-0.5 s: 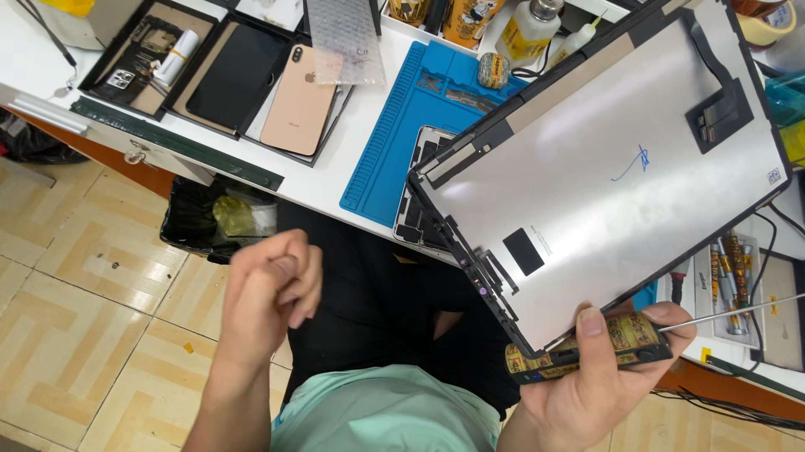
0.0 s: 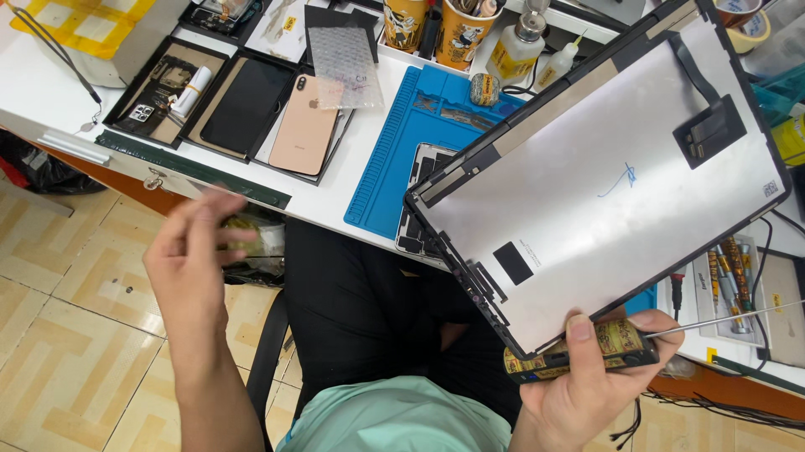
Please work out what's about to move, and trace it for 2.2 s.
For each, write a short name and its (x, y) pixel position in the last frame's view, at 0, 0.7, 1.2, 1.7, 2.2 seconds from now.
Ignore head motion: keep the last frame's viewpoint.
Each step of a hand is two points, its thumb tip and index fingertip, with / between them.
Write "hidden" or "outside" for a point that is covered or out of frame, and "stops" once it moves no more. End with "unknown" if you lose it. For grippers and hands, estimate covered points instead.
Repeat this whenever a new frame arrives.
silver-backed tablet display panel: (596, 183) (571, 177) (560, 182) (553, 190) (443, 283)
black and yellow electric screwdriver tool: (609, 347) (592, 341) (585, 341) (584, 338) (525, 355)
left hand: (210, 211)/(230, 202) (413, 294)/(420, 279) (422, 283)/(418, 285) (413, 298)/(418, 287) (381, 282)/(381, 250)
right hand: (582, 324)/(634, 333) (565, 326)/(616, 328) (555, 321)/(609, 329) (559, 323)/(609, 328) (492, 349)/(517, 333)

